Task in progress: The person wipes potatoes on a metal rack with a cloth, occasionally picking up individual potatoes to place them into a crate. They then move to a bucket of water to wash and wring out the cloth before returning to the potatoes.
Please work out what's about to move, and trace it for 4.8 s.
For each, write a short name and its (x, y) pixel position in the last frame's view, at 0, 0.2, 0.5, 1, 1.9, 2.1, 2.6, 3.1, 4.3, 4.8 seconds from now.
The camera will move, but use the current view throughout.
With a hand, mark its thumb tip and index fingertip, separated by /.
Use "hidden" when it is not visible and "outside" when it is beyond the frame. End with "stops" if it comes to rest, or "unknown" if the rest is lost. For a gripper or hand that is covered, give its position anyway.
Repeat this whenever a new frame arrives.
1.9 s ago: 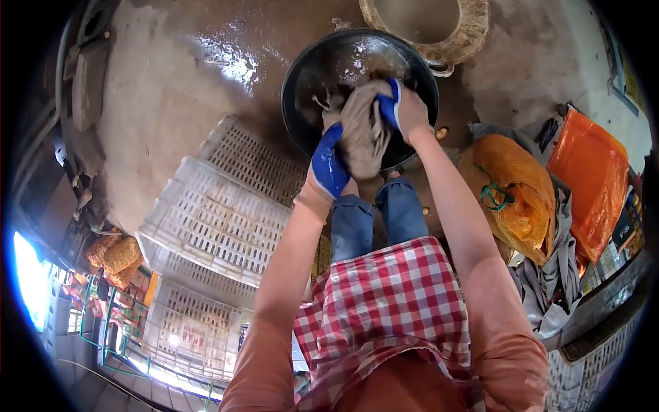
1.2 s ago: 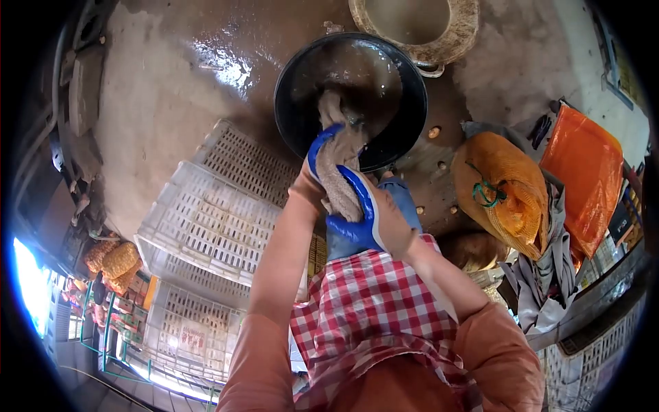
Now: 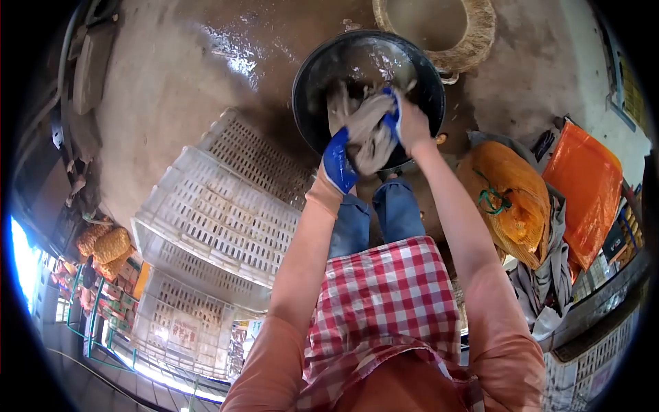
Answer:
grey-brown cloth: (367, 126) (361, 104) (358, 114) (386, 301) (404, 209) (396, 247) (408, 226) (405, 275) (404, 203) (427, 274)
left hand: (351, 133)/(368, 120) (341, 117)/(341, 109) (360, 159)/(353, 134) (334, 210)/(395, 188) (364, 188)/(382, 181) (356, 193)/(394, 185) (376, 187)/(403, 177) (384, 189)/(416, 181) (342, 199)/(372, 185) (375, 190)/(417, 176)
right hand: (389, 114)/(391, 92) (381, 109)/(382, 98) (371, 127)/(378, 103) (402, 406)/(370, 410) (445, 269)/(445, 242) (434, 330)/(417, 322) (450, 318)/(432, 304) (440, 362)/(406, 352) (469, 165)/(440, 128) (448, 343)/(470, 315)

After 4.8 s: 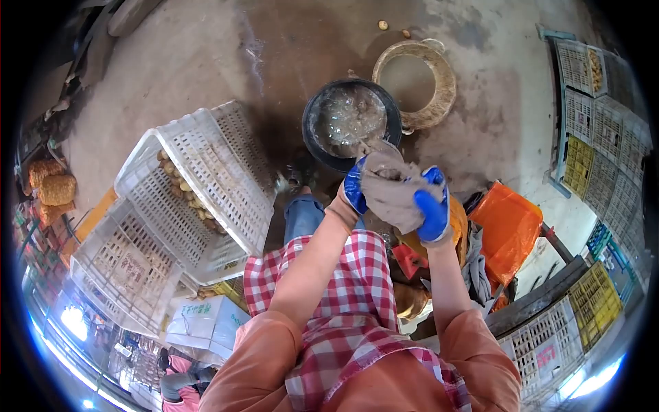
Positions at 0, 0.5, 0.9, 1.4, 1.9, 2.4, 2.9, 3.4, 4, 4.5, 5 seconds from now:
grey-brown cloth: (392, 188) (420, 203) (423, 212) (397, 168) (378, 175) (398, 239) (395, 251) (400, 259) (434, 276) (419, 241) (393, 177)
left hand: (364, 153)/(387, 152) (407, 239)/(432, 222) (443, 269)/(453, 265) (363, 204)/(380, 206) (331, 148)/(377, 149) (366, 184)/(408, 172) (353, 185)/(406, 176) (373, 256)/(413, 193) (447, 356)/(479, 359) (449, 293)/(459, 293) (404, 232)/(415, 238)
right hand: (413, 199)/(420, 186) (401, 190)/(391, 172) (402, 199)/(396, 188) (409, 150)/(393, 146) (392, 217)/(392, 188) (413, 310)/(406, 304) (416, 333)/(400, 336) (419, 318)/(425, 281) (428, 255)/(410, 233) (382, 213)/(385, 208) (380, 159)/(372, 160)

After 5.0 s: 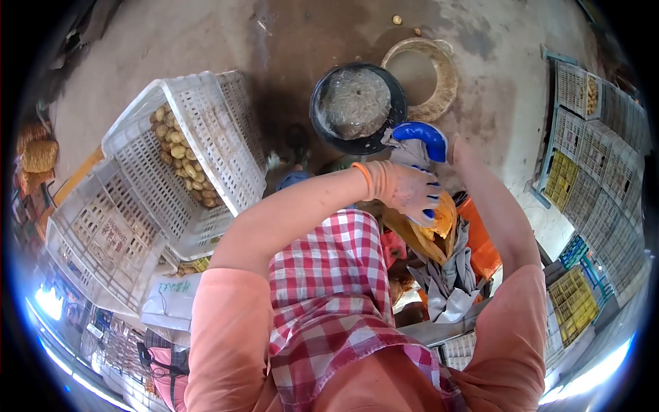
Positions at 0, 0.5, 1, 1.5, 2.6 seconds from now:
grey-brown cloth: (411, 157) (411, 153) (435, 216) (477, 269) (415, 212)
left hand: (416, 209)/(427, 216) (395, 192)/(393, 166) (411, 168)/(447, 165) (480, 304)/(516, 265) (445, 265)/(445, 260)
right hand: (400, 138)/(390, 139) (426, 173)/(434, 148) (441, 297)/(432, 299) (517, 265)/(500, 239) (380, 197)/(381, 194)

